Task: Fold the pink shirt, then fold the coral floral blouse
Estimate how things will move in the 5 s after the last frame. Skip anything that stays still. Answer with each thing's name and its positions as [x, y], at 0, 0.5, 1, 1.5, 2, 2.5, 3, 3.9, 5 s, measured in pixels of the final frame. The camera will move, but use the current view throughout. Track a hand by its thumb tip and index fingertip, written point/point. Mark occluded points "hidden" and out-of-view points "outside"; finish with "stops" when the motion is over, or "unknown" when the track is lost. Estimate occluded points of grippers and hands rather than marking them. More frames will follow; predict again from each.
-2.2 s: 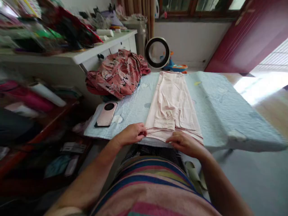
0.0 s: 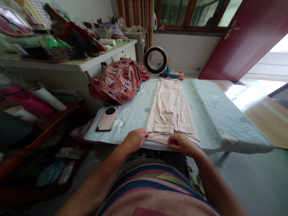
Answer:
left hand: [144, 138]/[147, 139] [158, 144]/[160, 144] [163, 144]/[164, 144] [172, 150]/[178, 150] [182, 149]/[182, 148] [186, 149]/[183, 150] [183, 137]/[181, 137] [184, 135]/[182, 137] [182, 137]/[185, 140]
right hand: [170, 146]/[170, 147] [171, 146]/[169, 148] [181, 146]/[180, 149] [195, 150]/[192, 144] [196, 148]/[194, 148] [197, 145]/[196, 145] [196, 142]/[194, 145] [192, 138]/[191, 142] [195, 143]/[192, 144]

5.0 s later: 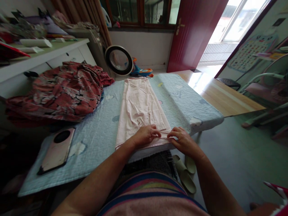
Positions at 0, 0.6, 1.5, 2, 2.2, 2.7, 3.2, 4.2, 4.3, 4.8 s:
left hand: [157, 136]/[160, 138] [155, 136]/[158, 139] [156, 136]/[158, 139] [156, 137]/[158, 139] [156, 139]/[158, 139] [155, 139]/[158, 141] [149, 137]/[154, 135] [152, 134]/[152, 134] stops
right hand: [170, 138]/[167, 139] [172, 140]/[163, 141] [180, 142]/[169, 140] [184, 142]/[174, 142] [182, 141]/[172, 137] [179, 140]/[172, 140] [169, 142]/[160, 140] [158, 138]/[155, 139] [160, 139]/[158, 141] [155, 138]/[152, 140]

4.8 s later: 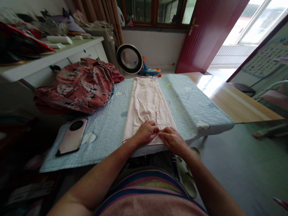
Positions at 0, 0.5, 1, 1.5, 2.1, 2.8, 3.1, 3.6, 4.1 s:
left hand: [159, 134]/[159, 134] [158, 133]/[159, 134] [158, 133]/[158, 134] [158, 133]/[158, 135] [158, 135]/[158, 135] [146, 147]/[148, 134] [146, 147]/[150, 134] [139, 145]/[149, 134] [145, 140]/[149, 136]
right hand: [161, 136]/[158, 138] [169, 137]/[164, 138] [173, 142]/[167, 138] [184, 143]/[177, 141] [181, 142]/[178, 141] [170, 141]/[165, 137] [170, 135]/[168, 137] [171, 138]/[166, 136] [168, 136]/[167, 136]

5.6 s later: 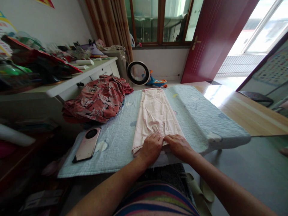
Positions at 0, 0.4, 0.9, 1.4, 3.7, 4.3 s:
pale pink shirt: [157, 119] [157, 118] [157, 119] [158, 119] [157, 105] [155, 104]
left hand: [161, 142]/[162, 140] [163, 143]/[165, 141] [163, 144]/[164, 143] [164, 141]/[163, 142] [154, 99]/[155, 92] unknown
right hand: [167, 143]/[166, 144] [170, 145]/[166, 143] [170, 131]/[167, 132] [158, 119]/[154, 122] [169, 109]/[170, 105] [168, 107]/[168, 106]

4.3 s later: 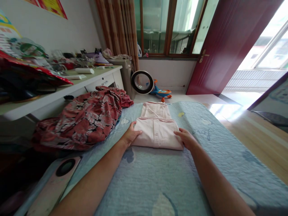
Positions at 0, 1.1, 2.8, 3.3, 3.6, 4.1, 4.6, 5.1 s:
pale pink shirt: [157, 127] [156, 126] [157, 124] [158, 124] [157, 129] [154, 154] [153, 161] [152, 161]
right hand: [173, 133]/[173, 131] [157, 131]/[157, 124] [171, 125]/[169, 127] [173, 125]/[170, 121] [173, 130]/[171, 124] [175, 158]/[172, 149] [176, 167]/[182, 152] [151, 177]/[149, 160]

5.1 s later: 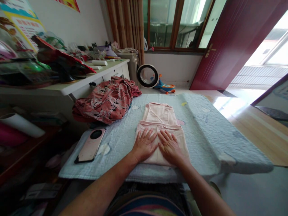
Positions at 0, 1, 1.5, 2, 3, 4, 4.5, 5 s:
left hand: [158, 145]/[158, 134] [163, 134]/[166, 128] [166, 139]/[165, 130] [168, 134]/[166, 130] [168, 136]/[166, 127] [168, 136]/[166, 127] [166, 126]/[167, 126] [166, 126]/[168, 125]
right hand: [159, 143]/[157, 133] [167, 136]/[163, 131] [167, 135]/[167, 128] [168, 134]/[170, 128] [170, 127]/[169, 129] [175, 128]/[172, 128] [173, 130]/[170, 129] [170, 128]/[169, 128]

